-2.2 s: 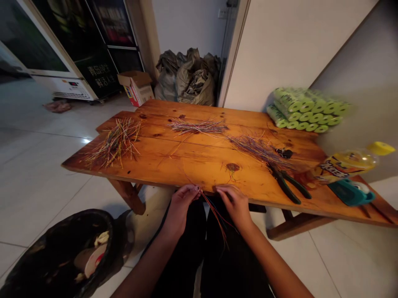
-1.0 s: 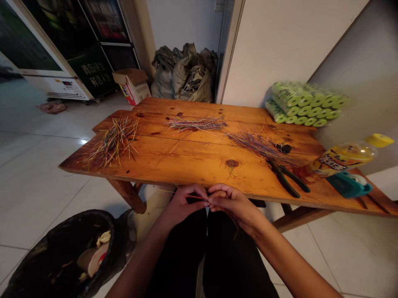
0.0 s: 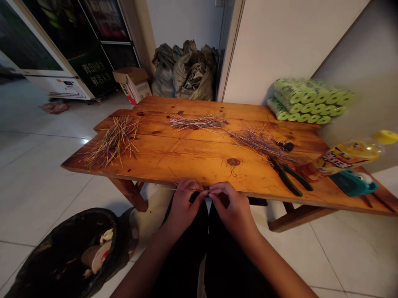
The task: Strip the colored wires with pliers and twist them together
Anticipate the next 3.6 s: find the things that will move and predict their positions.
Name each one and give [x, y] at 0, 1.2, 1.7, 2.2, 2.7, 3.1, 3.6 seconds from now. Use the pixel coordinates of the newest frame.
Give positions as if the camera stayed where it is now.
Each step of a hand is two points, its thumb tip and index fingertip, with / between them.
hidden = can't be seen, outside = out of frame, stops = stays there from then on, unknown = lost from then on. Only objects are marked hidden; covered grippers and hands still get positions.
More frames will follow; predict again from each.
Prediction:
right hand: [212, 194]/[210, 190] [216, 187]/[211, 187] [209, 198]/[208, 197] [210, 197]/[211, 193] [216, 201]/[219, 199] [207, 199]/[207, 194] [210, 199]/[209, 193]

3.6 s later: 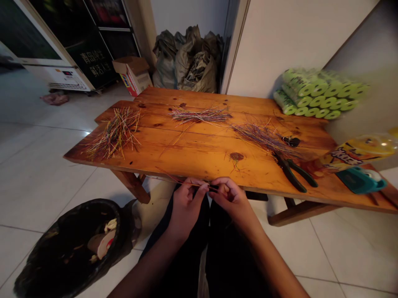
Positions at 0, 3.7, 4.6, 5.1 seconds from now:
thin yellow wire: hidden [187, 123] [221, 162] [229, 162]
left hand: [206, 184]/[205, 186] [180, 133]/[183, 144] [201, 181]/[207, 186] [200, 189]/[205, 194]

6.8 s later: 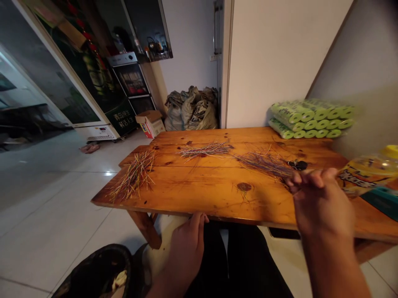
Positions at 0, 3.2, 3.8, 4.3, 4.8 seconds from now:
thin yellow wire: hidden hidden hidden [272, 200] [245, 192]
thin colored wire: hidden hidden [189, 159] [195, 150] [229, 180]
left hand: [201, 218]/[207, 222] [197, 159]/[195, 162] [188, 157]/[185, 157] [190, 149]/[192, 151] [228, 184]/[227, 186]

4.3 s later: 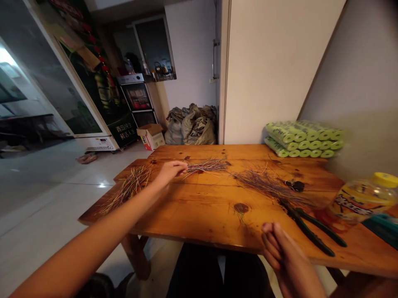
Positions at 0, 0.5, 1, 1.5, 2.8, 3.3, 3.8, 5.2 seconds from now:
thin yellow wire: [269, 228] [240, 219] [274, 208] [263, 221] [233, 244] [231, 252] [232, 257] [217, 253]
thin colored wire: [192, 168] [223, 204] [225, 215] [216, 215] [230, 248] [227, 252] [231, 257] [215, 250]
left hand: [187, 167]/[189, 169] [223, 209]/[222, 211] [219, 220]/[218, 222] [215, 213]/[214, 213] [228, 252]/[227, 277] [201, 248]/[202, 267] [233, 265]/[234, 248] [217, 245]/[217, 242]
right hand: [273, 226]/[265, 226] [244, 187]/[233, 178] [290, 185]/[291, 200] [273, 202]/[264, 211] [249, 217]/[244, 217] [268, 253]/[266, 249] [241, 256]/[238, 252] [245, 282]/[239, 278]

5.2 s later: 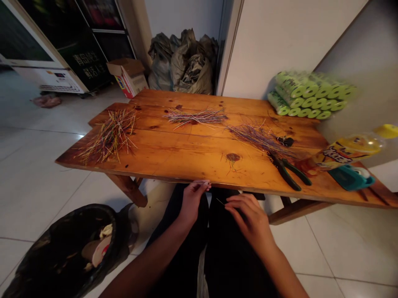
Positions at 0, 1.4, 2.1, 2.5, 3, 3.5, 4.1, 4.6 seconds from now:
thin yellow wire: [208, 189] [209, 186] [212, 186] [214, 187] [214, 187] [215, 189] [216, 189] [218, 193]
thin colored wire: [206, 187] [208, 186] [211, 187] [213, 187] [213, 187] [214, 189] [215, 190] [217, 193]
left hand: [209, 183]/[208, 181] [211, 188]/[206, 188] [213, 188]/[208, 178] [214, 190]/[213, 187] [213, 189]/[213, 187] [214, 189]/[214, 188] [213, 189]/[213, 187] [215, 192]/[213, 191]
right hand: [230, 206]/[226, 204] [220, 194]/[208, 186] [218, 192]/[214, 189] [219, 192]/[215, 189] [218, 190]/[214, 188] [219, 187]/[218, 195] [223, 190]/[220, 190] [227, 200]/[224, 198]

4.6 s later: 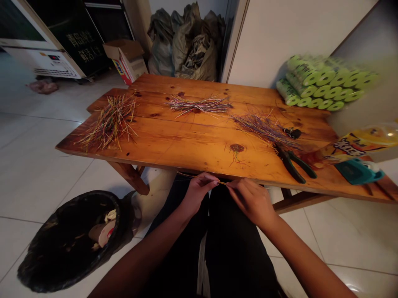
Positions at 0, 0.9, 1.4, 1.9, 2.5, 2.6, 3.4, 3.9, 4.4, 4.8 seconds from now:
left hand: [219, 182]/[216, 181] [223, 185]/[222, 184] [224, 187]/[222, 186] [224, 188]/[222, 186] [225, 191]/[222, 191] [225, 190]/[222, 190] [223, 188]/[220, 187] [224, 188]/[222, 187] [226, 191]/[223, 190] [223, 188]/[221, 186]

